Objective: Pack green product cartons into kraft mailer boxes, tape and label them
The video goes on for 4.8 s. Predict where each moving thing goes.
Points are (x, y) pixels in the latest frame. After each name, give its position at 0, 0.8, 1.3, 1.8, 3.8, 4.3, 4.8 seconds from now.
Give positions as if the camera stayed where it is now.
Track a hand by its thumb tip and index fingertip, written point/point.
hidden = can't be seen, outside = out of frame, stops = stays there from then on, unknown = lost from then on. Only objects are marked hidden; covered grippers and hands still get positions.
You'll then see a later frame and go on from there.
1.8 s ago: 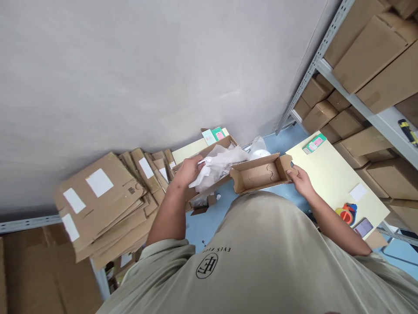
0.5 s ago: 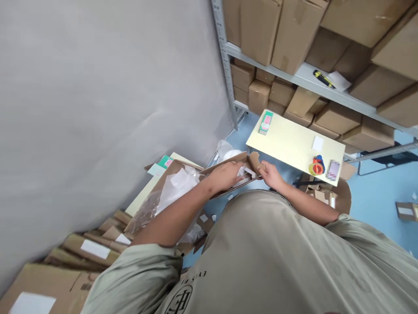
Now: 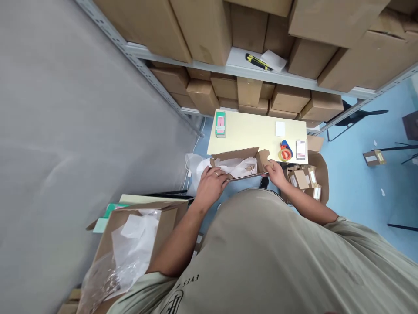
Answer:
kraft mailer box: (238, 165) (258, 140) (256, 138) (256, 135) hidden (255, 140) (254, 138)
green product carton: (221, 124) (221, 124) (221, 124) (221, 124) (259, 136) (259, 142) (257, 139)
white plastic padding sheet: (237, 167) (250, 147) (250, 147) (254, 143) hidden hidden hidden
left hand: (227, 181)/(230, 179) (252, 150)/(251, 153) (247, 144)/(247, 148) (246, 143)/(245, 146) (246, 139)/(251, 132) (250, 148)/(252, 138) (250, 139)/(252, 132)
right hand: (262, 164)/(264, 165) (301, 153)/(300, 150) (302, 149)/(302, 145) (273, 139)/(275, 139) unknown

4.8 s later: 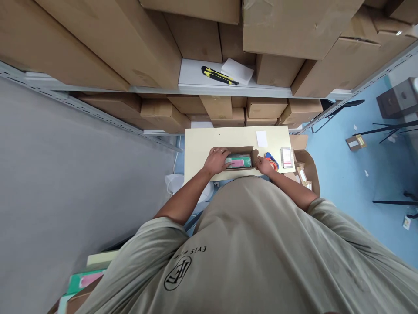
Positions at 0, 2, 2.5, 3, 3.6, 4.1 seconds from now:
kraft mailer box: (235, 160) (236, 159) (237, 161) (214, 180) (162, 271) (158, 290)
green product carton: (238, 161) (236, 161) (238, 163) (215, 183) (167, 278) (162, 295)
left hand: (230, 163)/(231, 154) (220, 160)/(220, 164) (218, 173)/(220, 167) (197, 208)/(198, 204) outside outside

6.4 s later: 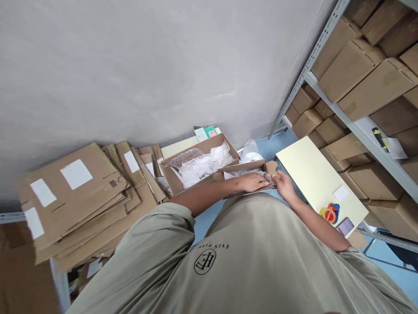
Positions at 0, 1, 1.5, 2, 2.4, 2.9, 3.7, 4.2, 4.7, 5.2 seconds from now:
kraft mailer box: (248, 178) (285, 168) (313, 177) (333, 184) (332, 183) (325, 181) (324, 180) (320, 180) (321, 181) (317, 182)
translucent bubble wrap piece: (260, 177) (281, 168) (312, 177) (333, 183) (333, 182) (326, 181) (325, 180) (321, 181) hidden hidden
left hand: (269, 183)/(265, 188) (226, 157)/(226, 152) (269, 164)/(268, 158) (317, 177)/(317, 170) (323, 179)/(326, 173) (315, 179)/(315, 177) (313, 177)/(322, 171) (318, 182)/(319, 178) (319, 178)/(330, 171) (314, 178)/(316, 180)
right hand: (270, 175)/(274, 178) (306, 176)/(310, 180) (334, 192)/(335, 194) (349, 201)/(346, 202) (341, 198)/(339, 198) (336, 194)/(337, 197) (332, 193)/(331, 190) (324, 193)/(324, 190) (326, 193)/(329, 189) (329, 203)/(332, 205)

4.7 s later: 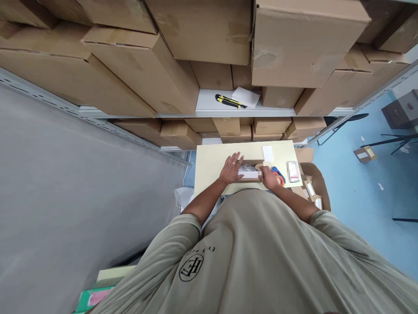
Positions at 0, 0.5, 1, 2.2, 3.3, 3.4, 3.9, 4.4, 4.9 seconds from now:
blue and orange tape dispenser: (278, 175) (274, 173) hidden (253, 167) (253, 167) (253, 167) (253, 167) (251, 169) (247, 169)
left hand: (243, 174)/(243, 158) (240, 177)/(245, 173) (240, 182)/(245, 172) (239, 181)/(240, 173) (248, 175)/(244, 165) (249, 175)/(244, 166) (244, 166)/(240, 167) (239, 173)/(236, 163) (234, 168)/(228, 162)
right hand: (260, 176)/(258, 169) (270, 175)/(274, 172) unknown

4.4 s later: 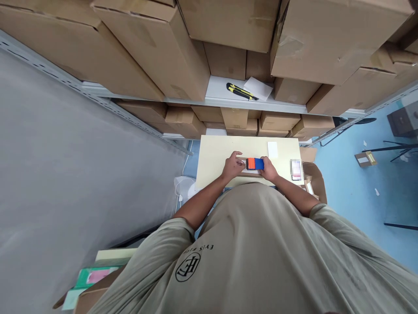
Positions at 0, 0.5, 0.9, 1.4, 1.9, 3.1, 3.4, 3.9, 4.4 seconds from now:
blue and orange tape dispenser: (255, 164) (251, 163) (258, 162) (255, 164) (255, 164) (285, 161) (292, 162) (281, 165) (276, 167)
left hand: (244, 166)/(241, 156) (240, 161)/(234, 154) (227, 160)/(221, 155) (232, 164)/(226, 160) (237, 164)/(235, 160) (242, 176)/(244, 154) (242, 176)/(244, 154) (242, 176)/(245, 154) (260, 181)/(265, 159)
right hand: (260, 170)/(258, 161) (260, 169)/(256, 161) (267, 168)/(263, 160) (266, 169)/(261, 161) (265, 169)/(260, 161) (293, 165)/(290, 157) (300, 165)/(297, 157) (284, 167)/(278, 161) (276, 169)/(271, 165)

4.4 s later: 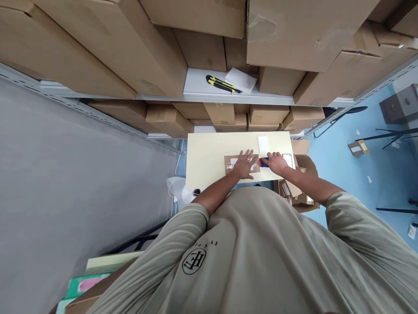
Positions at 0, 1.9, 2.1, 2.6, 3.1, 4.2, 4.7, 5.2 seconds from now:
blue and orange tape dispenser: (266, 162) (273, 165) (273, 165) (273, 167) (272, 166) (245, 146) (231, 139) (236, 139)
left hand: (252, 177)/(255, 155) (237, 174)/(236, 156) (236, 175)/(236, 155) (234, 168)/(234, 151) (228, 173)/(237, 162) (232, 142)/(229, 143) unknown
right hand: (267, 164)/(261, 161) (254, 156)/(250, 162) (256, 159)/(252, 164) (274, 171)/(279, 167) (273, 170)/(275, 167) (255, 147)/(250, 137) (241, 140)/(238, 133) (246, 138)/(245, 134)

